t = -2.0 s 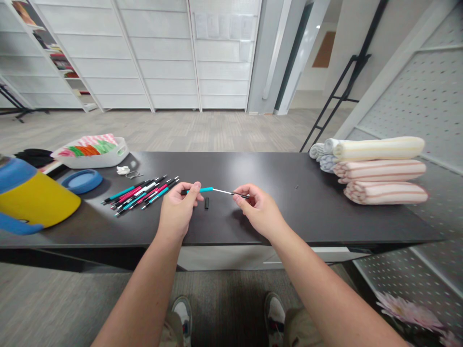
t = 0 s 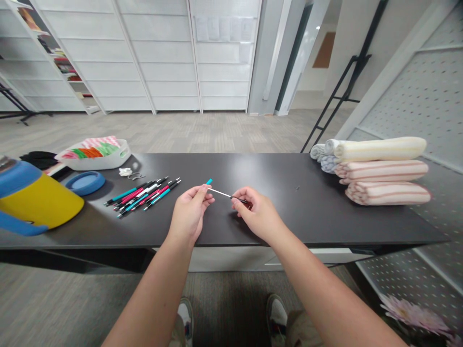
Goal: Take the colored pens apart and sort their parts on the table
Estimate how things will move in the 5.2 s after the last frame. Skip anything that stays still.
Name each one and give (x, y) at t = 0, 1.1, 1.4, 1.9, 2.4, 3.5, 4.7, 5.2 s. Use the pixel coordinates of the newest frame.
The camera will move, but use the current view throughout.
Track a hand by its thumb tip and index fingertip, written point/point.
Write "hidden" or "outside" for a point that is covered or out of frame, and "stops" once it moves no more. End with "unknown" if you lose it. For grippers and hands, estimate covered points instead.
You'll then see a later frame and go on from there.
teal pen barrel: (208, 183) (184, 186) (187, 190) (191, 190) (181, 184) (219, 207) (189, 196) (192, 197)
white ink refill: (219, 193) (196, 205) (197, 205) (196, 194) stops
left hand: (211, 185)/(211, 187) (193, 191)/(189, 194) (196, 194)/(191, 198) (195, 195)/(195, 198) (184, 186)/(181, 179) (216, 209)/(217, 210) (194, 196)/(188, 203) (193, 201)/(190, 206)
right hand: (233, 201)/(233, 201) (234, 208)/(229, 205) (236, 203)/(233, 201) (237, 201)/(235, 201) (240, 198)/(238, 197) (228, 218)/(232, 201) (244, 206)/(241, 198) (240, 209)/(237, 202)

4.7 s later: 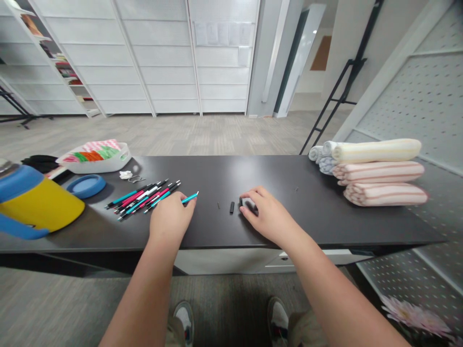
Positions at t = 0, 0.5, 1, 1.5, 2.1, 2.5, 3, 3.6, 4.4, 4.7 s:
teal pen barrel: (189, 199) (192, 200) (213, 205) (214, 203) (236, 205) (236, 201) (240, 199) (229, 190) (225, 187) (216, 187)
small white pen plunger: hidden hidden hidden hidden hidden hidden (243, 217) (234, 222) (232, 224) (231, 225)
left hand: (195, 199)/(188, 206) (193, 203)/(190, 208) (218, 207)/(214, 206) (218, 205)/(214, 205) (235, 210)/(236, 203) (230, 204)/(229, 196) (229, 204)/(231, 203) (223, 198)/(223, 196) (219, 191)/(217, 189) (205, 187)/(206, 187)
right hand: (243, 208)/(241, 199) (240, 211)/(237, 204) (240, 214)/(237, 204) (240, 214)/(237, 204) (242, 207)/(238, 205) (241, 206)/(239, 206) (244, 201)/(243, 198) (237, 227)/(239, 215) (235, 226)/(233, 224) (234, 225)/(234, 226)

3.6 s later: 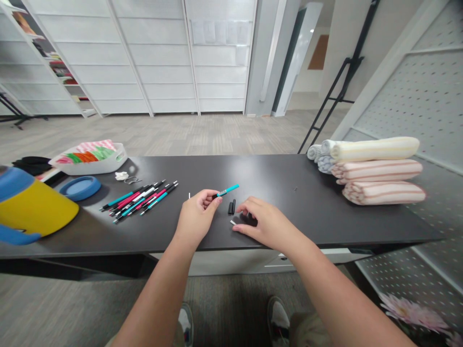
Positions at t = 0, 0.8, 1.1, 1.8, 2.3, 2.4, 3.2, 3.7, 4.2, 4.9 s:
teal pen barrel: (227, 191) (224, 187) (214, 188) (205, 201) (208, 202) (209, 202) (235, 201) (289, 176) (313, 194) (291, 189)
small white pen plunger: (233, 223) (230, 225) (229, 226) (258, 201) (257, 196) (257, 196) (257, 192) stops
left hand: (221, 199)/(221, 197) (217, 191)/(215, 190) (202, 188)/(203, 188) (200, 189)/(197, 193) (204, 188)/(202, 193) (205, 188)/(203, 193) (228, 206)/(230, 192) (207, 199)/(201, 199) (208, 201)/(205, 206) (208, 202)/(205, 208)
right hand: (235, 228)/(238, 216) (233, 228)/(232, 225) (233, 226)/(233, 227) (262, 200)/(258, 203) (260, 196)/(259, 191) (260, 195)/(259, 190) (234, 207)/(235, 205) (286, 187)/(292, 180) (318, 199)/(321, 201) (295, 197)/(295, 196)

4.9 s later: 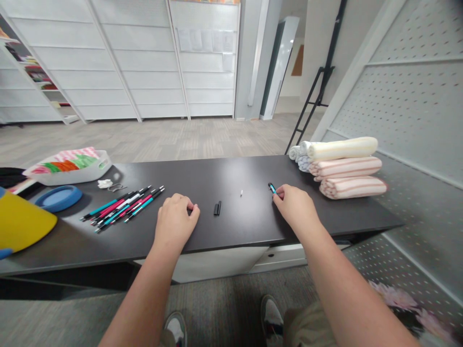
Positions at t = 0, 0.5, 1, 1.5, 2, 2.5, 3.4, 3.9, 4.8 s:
teal pen barrel: (273, 189) (282, 192) stops
teal pen with black grip: (145, 204) (145, 204) (145, 204) (145, 204) (144, 204) (149, 206) (171, 198) (173, 198) (200, 201)
left hand: (194, 206)/(191, 212) (196, 207)/(193, 213) (200, 204)/(193, 212) (169, 203)/(168, 209) (143, 208)/(141, 205) (151, 207)/(148, 207) (170, 202)/(171, 203) (171, 203)/(171, 203) (198, 204)/(201, 205)
right hand: (277, 196)/(278, 195) (283, 196)/(288, 196) (283, 196)/(289, 196) (258, 194)/(257, 189) (239, 206)/(237, 202) (238, 206)/(237, 204) (217, 229)/(210, 217) (217, 230)/(211, 215) (219, 224)/(217, 209)

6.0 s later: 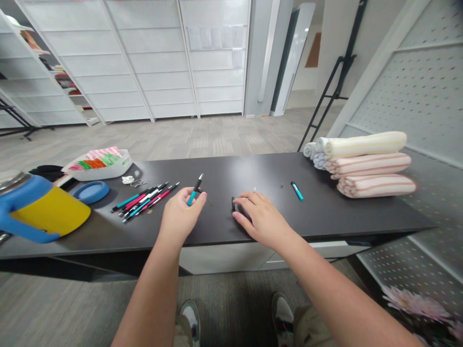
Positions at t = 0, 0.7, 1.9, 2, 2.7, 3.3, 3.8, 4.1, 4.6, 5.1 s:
black pen tip section: hidden hidden (232, 205) (233, 205) (242, 201) (242, 202) (241, 204) hidden hidden hidden
teal pen with black grip: (192, 196) (182, 195) (216, 206) (219, 209) (187, 197) (187, 201) (186, 201) (197, 200) (188, 201) (189, 200)
left hand: (205, 195)/(201, 194) (193, 193)/(190, 193) (229, 213)/(226, 205) (230, 216)/(230, 207) (197, 199)/(195, 201) (191, 206)/(187, 213) (191, 205)/(187, 212) (205, 202)/(202, 208) (191, 204)/(186, 213) (191, 204)/(186, 212)
right hand: (236, 214)/(234, 204) (246, 202)/(251, 192) (236, 217)/(229, 204) (234, 220)/(227, 208) (244, 207)/(238, 199) (243, 207)/(240, 199) (242, 209)/(236, 201) (235, 217)/(229, 210) (233, 222)/(227, 212) (231, 225)/(226, 213)

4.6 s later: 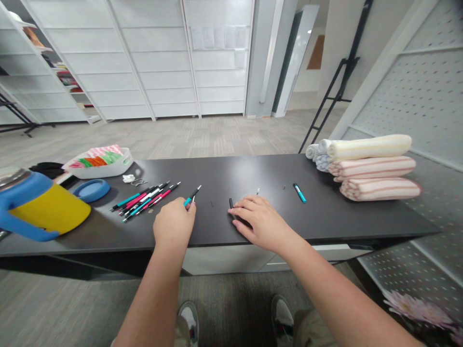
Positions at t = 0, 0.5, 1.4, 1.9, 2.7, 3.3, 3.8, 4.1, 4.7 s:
teal pen with black grip: (189, 200) (190, 200) (209, 201) (209, 201) (209, 200) (225, 202) (226, 202) (229, 207) (231, 213)
left hand: (193, 204)/(187, 213) (192, 204)/(187, 212) (213, 204)/(205, 209) (211, 202)/(205, 209) (210, 202)/(205, 208) (226, 206)/(220, 210) (228, 204)/(220, 209) (235, 209)/(225, 210) (234, 218)/(227, 220)
right hand: (235, 223)/(228, 213) (233, 226)/(228, 214) (232, 235)/(225, 220) (224, 230)/(223, 212) (229, 210)/(232, 203) (237, 209)/(237, 207) (237, 211)/(236, 205) (248, 199)/(249, 206) (245, 205)/(254, 221)

